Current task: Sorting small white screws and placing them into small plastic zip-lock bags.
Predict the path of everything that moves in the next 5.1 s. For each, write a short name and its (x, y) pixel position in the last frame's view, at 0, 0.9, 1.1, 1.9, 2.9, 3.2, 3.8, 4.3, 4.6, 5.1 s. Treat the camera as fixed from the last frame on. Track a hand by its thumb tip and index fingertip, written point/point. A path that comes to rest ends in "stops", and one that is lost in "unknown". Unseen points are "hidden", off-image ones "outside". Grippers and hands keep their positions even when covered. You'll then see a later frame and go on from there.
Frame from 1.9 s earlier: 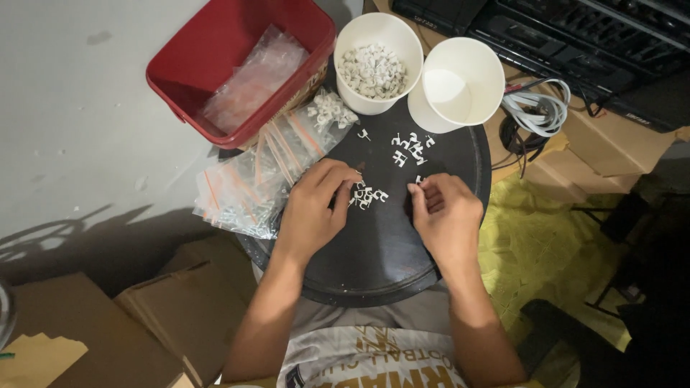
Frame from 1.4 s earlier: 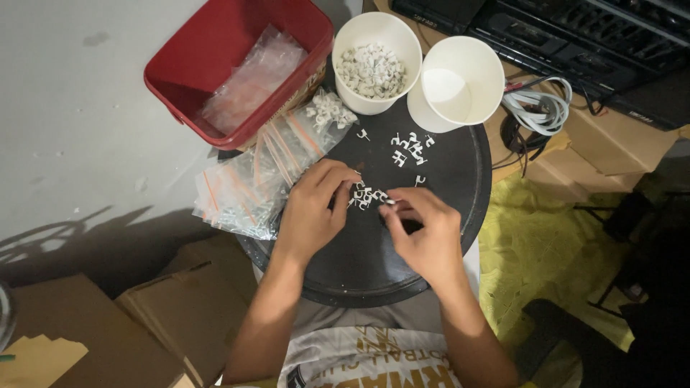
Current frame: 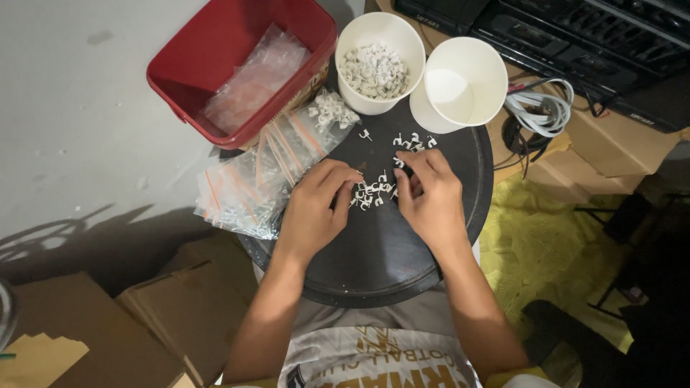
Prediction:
left hand: (352, 179)/(363, 180) (352, 179)/(363, 181) (351, 178)/(363, 180) (352, 177)/(364, 180) (351, 178)/(364, 179) (352, 178)/(363, 181) (350, 177)/(361, 178) (347, 174)/(359, 165) stops
right hand: (403, 170)/(399, 156) (397, 154)/(390, 142) (394, 161)/(392, 143) (406, 160)/(405, 151) (401, 179)/(389, 176) (410, 166)/(413, 153) (402, 173)/(392, 159) (400, 186)/(393, 167) (405, 189)/(394, 172) (396, 191)/(386, 176)

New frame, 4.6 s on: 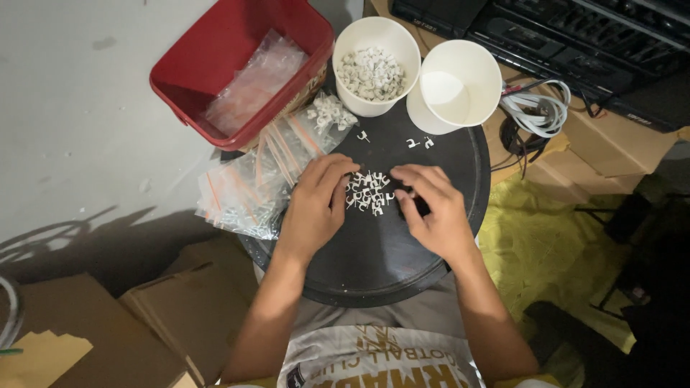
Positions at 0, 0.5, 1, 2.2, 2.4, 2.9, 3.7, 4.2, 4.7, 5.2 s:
pile of small white nail clips: (368, 193) (368, 193) (368, 193) (368, 193) (368, 193) (368, 193) (370, 175) (375, 162) stops
small white nail clip: (428, 142) (428, 142) (424, 143) hidden hidden hidden (440, 174) stops
small white nail clip: (412, 143) (412, 143) (412, 143) (406, 135) (414, 143) (434, 162) stops
left hand: (345, 175)/(359, 165) (347, 180)/(361, 167) (346, 180)/(364, 163) (346, 178)/(361, 169) (346, 176)/(360, 169) (345, 184)/(359, 176) (370, 194)/(365, 164) (370, 182)/(367, 161) (230, 76)/(237, 74) (236, 76)/(251, 71)
right hand: (402, 189)/(391, 173) (393, 191)/(383, 176) (418, 165)/(419, 148) (413, 156)/(406, 139) (410, 156)/(408, 149) (429, 166)/(432, 157) (379, 183)/(377, 164) (385, 168)/(384, 148) (277, 43)/(262, 60) (284, 57)/(278, 63)

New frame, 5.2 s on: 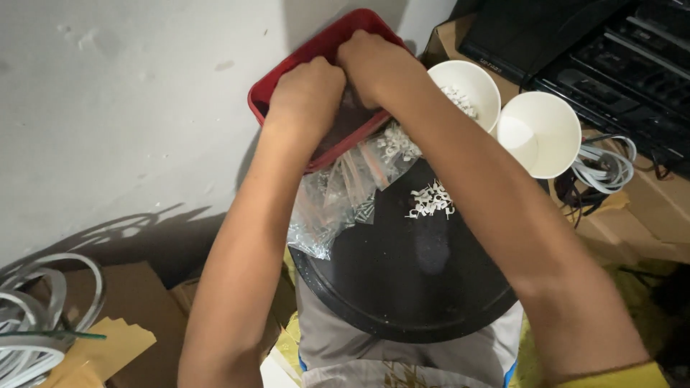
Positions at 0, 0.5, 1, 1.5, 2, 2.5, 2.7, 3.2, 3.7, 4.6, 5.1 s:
small clear zip-lock bag: hidden (358, 55) (471, 134) (462, 175) (469, 196) (462, 199) (456, 196) (443, 179) (454, 181) (456, 191) (455, 183)
left hand: (315, 96)/(328, 93) (321, 106)/(330, 73) (431, 151)/(441, 128) (470, 186)/(477, 169) (473, 212)/(489, 181) (466, 212)/(476, 185) (464, 209)/(467, 180) (459, 192)/(458, 161) (473, 200)/(468, 157) (474, 210)/(483, 170) (471, 201)/(481, 152)
right hand: (364, 85)/(356, 89) (384, 42)/(388, 53) (499, 125)/(515, 113) (461, 179)/(462, 182) (490, 186)/(472, 188) (469, 192)/(465, 190) (465, 192)/(472, 178) (474, 200)/(467, 192) (455, 200)/(451, 196) (492, 197)/(493, 219) (467, 190)/(462, 185)

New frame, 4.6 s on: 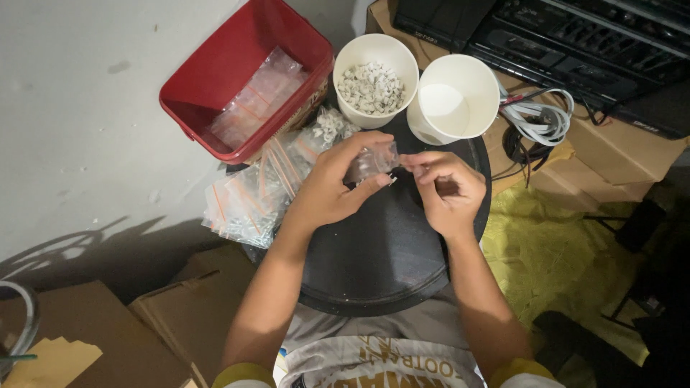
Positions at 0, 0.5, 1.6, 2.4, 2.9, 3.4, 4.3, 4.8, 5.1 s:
small clear zip-lock bag: (373, 161) (367, 153) (338, 137) (375, 160) (365, 145) (358, 140) (344, 138) (371, 151) (378, 170)
left hand: (392, 177)/(394, 137) (386, 168)/(385, 119) (318, 134)/(352, 101) (392, 175)/(392, 137) (374, 163)/(384, 132) (346, 145)/(369, 120) (329, 143)/(363, 114) (381, 160)/(386, 129) (395, 183)/(396, 149)
right hand: (415, 162)/(419, 183) (398, 160)/(392, 156) (391, 182)/(386, 174) (417, 164)/(416, 166) (410, 162)/(400, 154) (388, 159)/(382, 155) (394, 174)/(388, 168) (406, 161)/(400, 161) (403, 165)/(393, 167)

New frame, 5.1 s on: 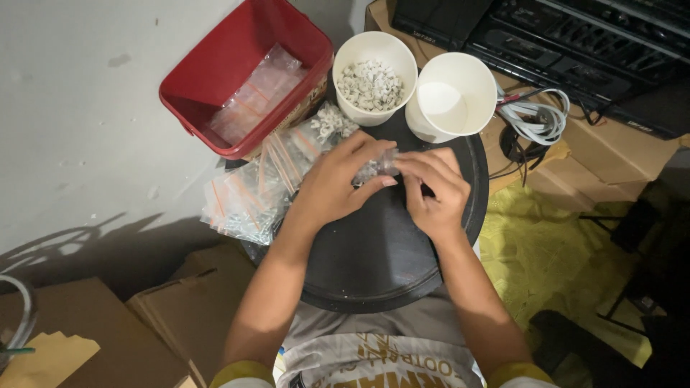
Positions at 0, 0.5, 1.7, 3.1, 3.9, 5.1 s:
small clear zip-lock bag: (377, 166) (352, 138) (354, 140) (378, 164) (350, 135) (342, 137)
left hand: (394, 179)/(395, 146) (338, 140)/(371, 113) (338, 144)/(369, 116) (393, 178)/(397, 143) (336, 140)/(360, 110) (320, 138)/(347, 104)
right hand: (402, 162)/(392, 164) (379, 157)/(375, 152) (395, 169)/(391, 169) (403, 159)/(399, 163) (382, 167)/(377, 161) (374, 183)/(369, 181)

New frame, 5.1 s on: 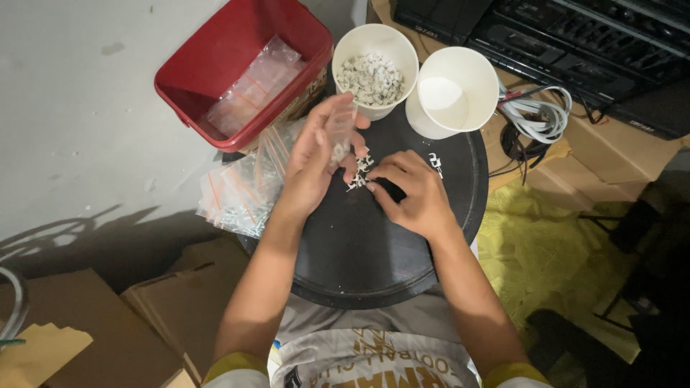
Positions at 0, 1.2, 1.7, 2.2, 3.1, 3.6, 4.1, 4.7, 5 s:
small clear zip-lock bag: (341, 131) (356, 140) (367, 144) (379, 167) (346, 131) (350, 136) (360, 142) (342, 128) (351, 134)
left hand: (319, 132)/(346, 97) (366, 142)/(369, 105) (381, 153)/(382, 117) (395, 184)/(402, 146) (335, 138)/(360, 105) (354, 138)/(367, 104) (375, 152)/(380, 112) (336, 131)/(355, 101) (360, 138)/(367, 103)
right hand: (373, 179)/(368, 176) (371, 180)/(370, 175) (377, 183)/(380, 179) (400, 161)/(393, 160) (370, 166)/(370, 166) (374, 170)/(375, 162) (388, 134)/(380, 134) (367, 156)/(360, 149) (373, 151)/(373, 148)

